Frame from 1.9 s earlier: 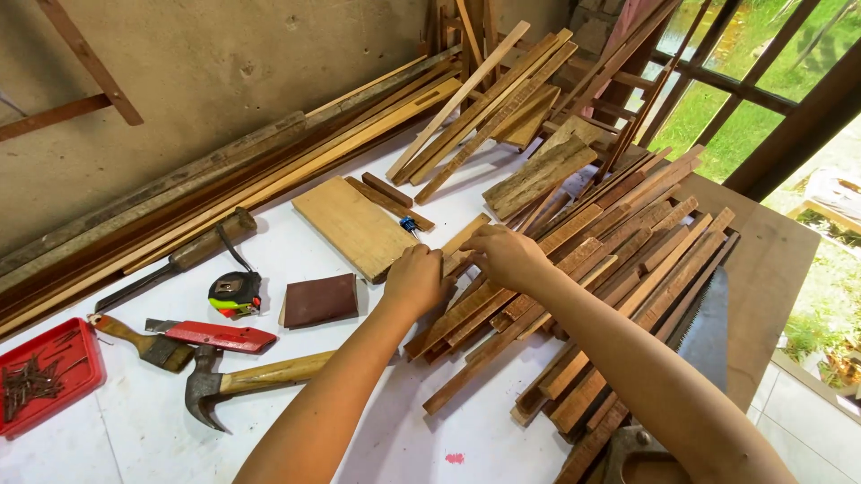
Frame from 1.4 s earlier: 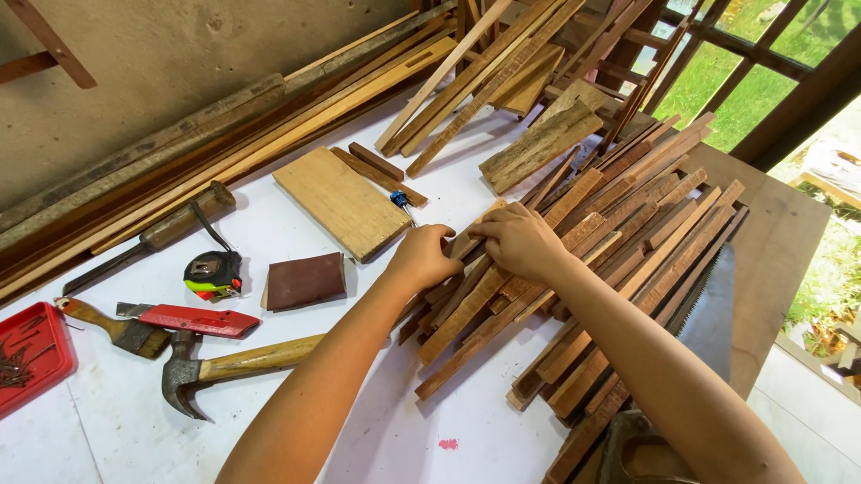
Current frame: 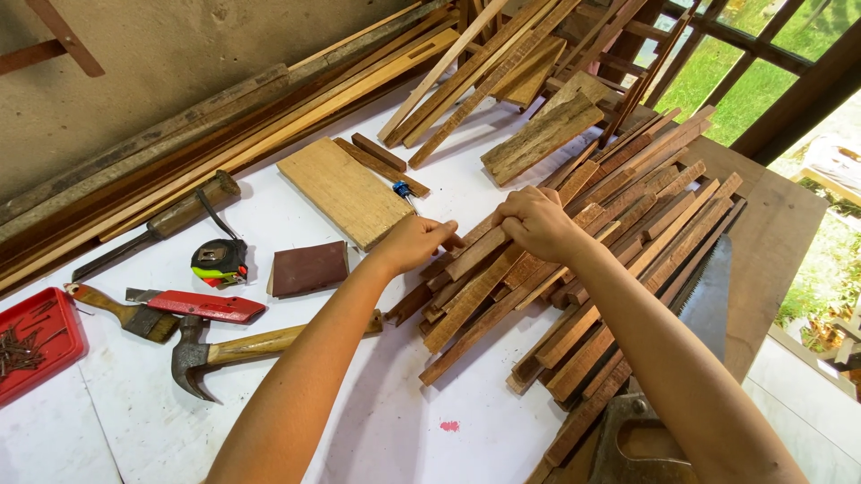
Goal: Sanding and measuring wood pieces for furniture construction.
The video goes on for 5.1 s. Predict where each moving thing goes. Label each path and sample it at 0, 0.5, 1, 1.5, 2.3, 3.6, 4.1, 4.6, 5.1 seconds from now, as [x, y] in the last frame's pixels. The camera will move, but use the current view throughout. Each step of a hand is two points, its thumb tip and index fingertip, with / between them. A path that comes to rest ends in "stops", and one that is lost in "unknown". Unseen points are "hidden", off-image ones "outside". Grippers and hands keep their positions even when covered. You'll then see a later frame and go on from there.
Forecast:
short thin wooden strip: [460, 242] [463, 250] [480, 216] [457, 232] [369, 373] outside outside outside outside
left hand: [458, 229]/[458, 245] [455, 264]/[447, 254] [452, 235]/[449, 230] [435, 233]/[452, 246] [342, 405]/[354, 356] outside outside outside outside
right hand: [507, 219]/[497, 230] [489, 234]/[471, 232] [530, 193]/[507, 186] [523, 191]/[516, 167] [416, 352]/[407, 319] outside outside outside outside

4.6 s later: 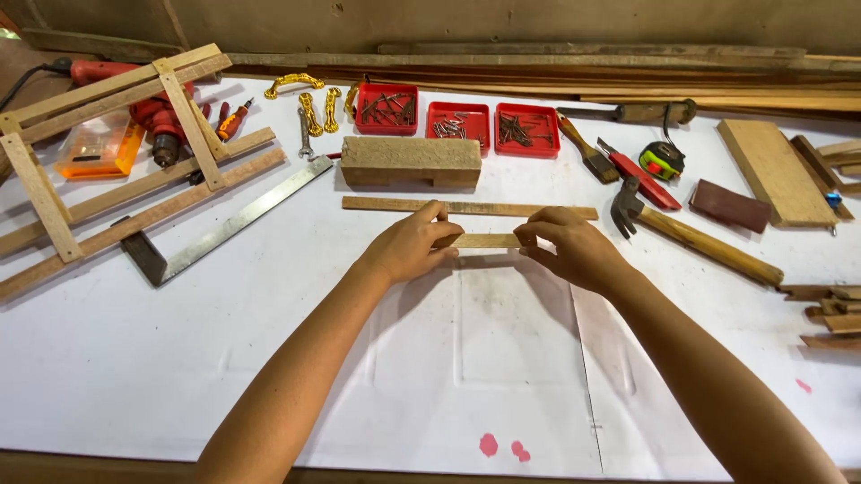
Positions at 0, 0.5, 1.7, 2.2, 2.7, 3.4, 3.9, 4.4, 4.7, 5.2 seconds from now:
short thin wooden strip: [484, 241] [502, 294] hidden hidden [543, 291] [512, 282] [493, 277] stops
folded dark red sandpaper: hidden hidden [748, 197] [742, 198] [749, 208] [534, 276] [516, 270] [511, 276] [519, 270] [537, 259]
left hand: [457, 253]/[459, 233] [461, 307]/[468, 277] [735, 200]/[755, 164] [728, 209]/[746, 178] [750, 201]/[764, 181] [530, 281]/[534, 253] [486, 284]/[484, 272] [483, 282]/[481, 272] [482, 282]/[481, 274] [476, 281]/[480, 262]
right hand: [523, 252]/[520, 238] [536, 306]/[530, 282] [782, 196]/[782, 177] [765, 202]/[768, 173] [778, 211]/[785, 172] [549, 299]/[544, 256] [524, 285]/[509, 255] [520, 293]/[518, 278] [519, 287]/[536, 274] [529, 279]/[546, 272]

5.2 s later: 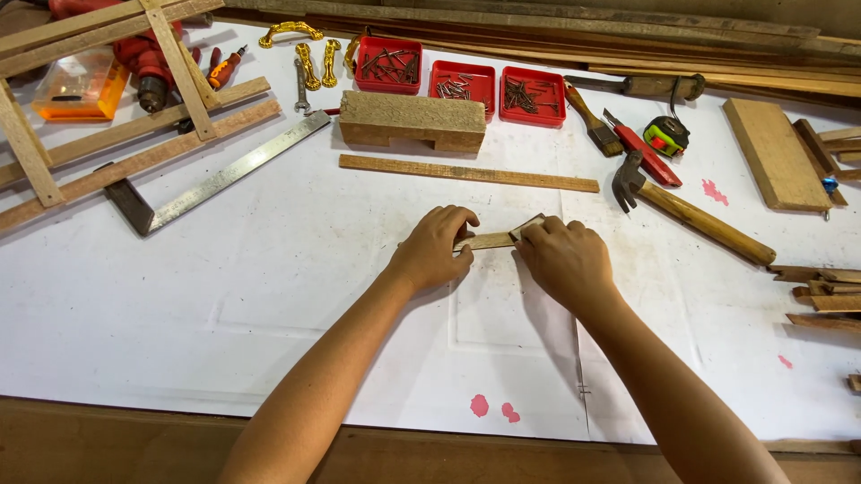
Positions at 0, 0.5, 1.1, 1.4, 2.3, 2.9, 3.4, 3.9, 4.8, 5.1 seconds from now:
folded dark red sandpaper: [526, 230] [519, 233] [523, 232] [494, 232] [420, 237] [434, 234] [441, 234] [440, 236] [551, 231] [565, 228]
left hand: [465, 249]/[470, 229] [464, 247]/[461, 240] [460, 248]/[459, 239] [464, 248]/[464, 239] [403, 249]/[394, 240] [434, 264]/[428, 239] [426, 253]/[423, 244] [427, 250]/[425, 246] [481, 245]/[477, 236] [479, 260]/[470, 253]
right hand: [518, 248]/[534, 242] [519, 251]/[522, 240] [524, 249]/[524, 241] [493, 257]/[495, 245] [417, 258]/[423, 246] [438, 251]/[431, 241] [437, 257]/[437, 247] [435, 257]/[438, 249] [548, 239]/[541, 224] [562, 234]/[557, 219]

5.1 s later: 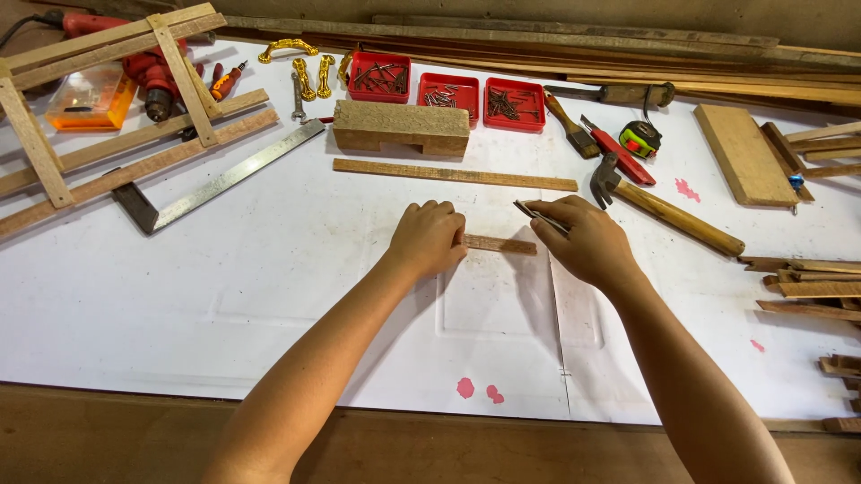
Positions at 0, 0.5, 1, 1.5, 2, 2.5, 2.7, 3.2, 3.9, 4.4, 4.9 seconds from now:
short thin wooden strip: [471, 242] [472, 240] [465, 240] [458, 242] [446, 234] [444, 238] [426, 239] [436, 240] [463, 244] [481, 245] [475, 245]
folded dark red sandpaper: [538, 218] [505, 241] [484, 237] [476, 232] [465, 228] [460, 231] [434, 228] [449, 232] [505, 237] [525, 232] [534, 241]
left hand: [461, 252]/[452, 246] [462, 244]/[461, 236] [460, 243]/[457, 236] [454, 240]/[456, 232] [404, 238]/[411, 225] [402, 240]/[402, 228] [399, 239]/[403, 230] [397, 240]/[400, 231] [394, 236]/[401, 231] [481, 253]/[479, 244] [486, 254]/[483, 244]
right hand: [535, 223]/[531, 210] [512, 265]/[499, 250] [496, 260]/[480, 246] [479, 256]/[467, 242] [468, 251]/[458, 239] [467, 254]/[451, 241] [445, 254]/[428, 239] [457, 256]/[442, 242] [509, 265]/[493, 247] [538, 250]/[524, 231] [539, 264]/[527, 250]

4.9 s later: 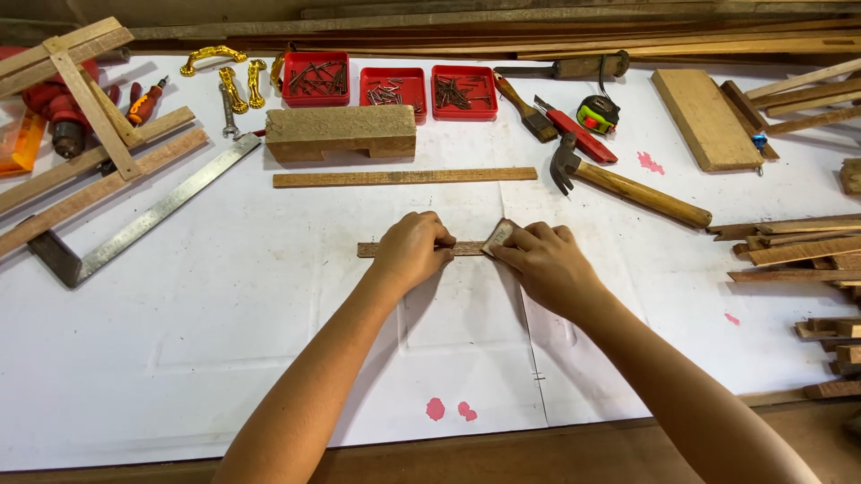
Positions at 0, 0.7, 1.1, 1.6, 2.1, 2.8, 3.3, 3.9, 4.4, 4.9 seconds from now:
short thin wooden strip: [441, 249] [443, 244] [443, 238] [435, 245] [438, 247] [437, 237] [458, 240] [424, 244] [443, 239] [449, 233]
folded dark red sandpaper: [502, 239] [525, 232] [504, 224] [487, 220] [485, 228] [449, 230] [385, 239] [389, 233] [450, 240] [443, 232]
left hand: [453, 258]/[449, 247] [454, 249]/[447, 249] [452, 259]/[438, 247] [451, 243]/[440, 224] [443, 250]/[441, 230] [368, 248]/[374, 238] [364, 252]/[372, 241] [386, 263]/[372, 239] [425, 255]/[414, 249] [422, 246]/[413, 248]
right hand: [509, 263]/[495, 250] [531, 257]/[521, 241] [512, 246]/[501, 225] [487, 247]/[479, 231] [486, 258]/[483, 243] [463, 259]/[449, 242] [406, 266]/[388, 251] [409, 261]/[391, 248] [461, 266]/[448, 248] [453, 253]/[451, 242]

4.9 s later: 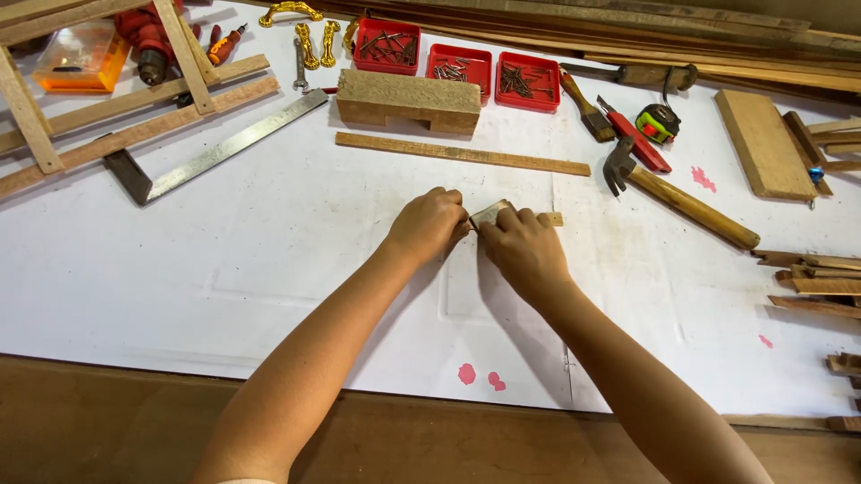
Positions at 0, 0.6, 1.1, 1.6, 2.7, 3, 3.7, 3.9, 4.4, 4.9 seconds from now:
short thin wooden strip: [484, 222] [495, 219] [482, 221] [482, 220] [464, 234] stops
folded dark red sandpaper: [490, 216] [562, 190] [505, 206] [526, 204] [605, 202] [700, 180] [712, 178] stops
left hand: [467, 227]/[457, 228] [467, 218]/[457, 228] [476, 228]/[472, 219] [474, 229]/[467, 220] [595, 200]/[600, 185] [709, 166]/[702, 155] [715, 158]/[725, 143] [700, 161]/[705, 156] [703, 161]/[699, 156] [521, 199]/[521, 188]
right hand: [496, 238]/[496, 227] [561, 206]/[558, 190] [503, 226]/[506, 215] [528, 226]/[524, 213] [633, 208]/[635, 195] [752, 173]/[760, 160] [752, 159]/[753, 159] [751, 161]/[754, 162] [719, 164]/[713, 153] [547, 202]/[545, 187]

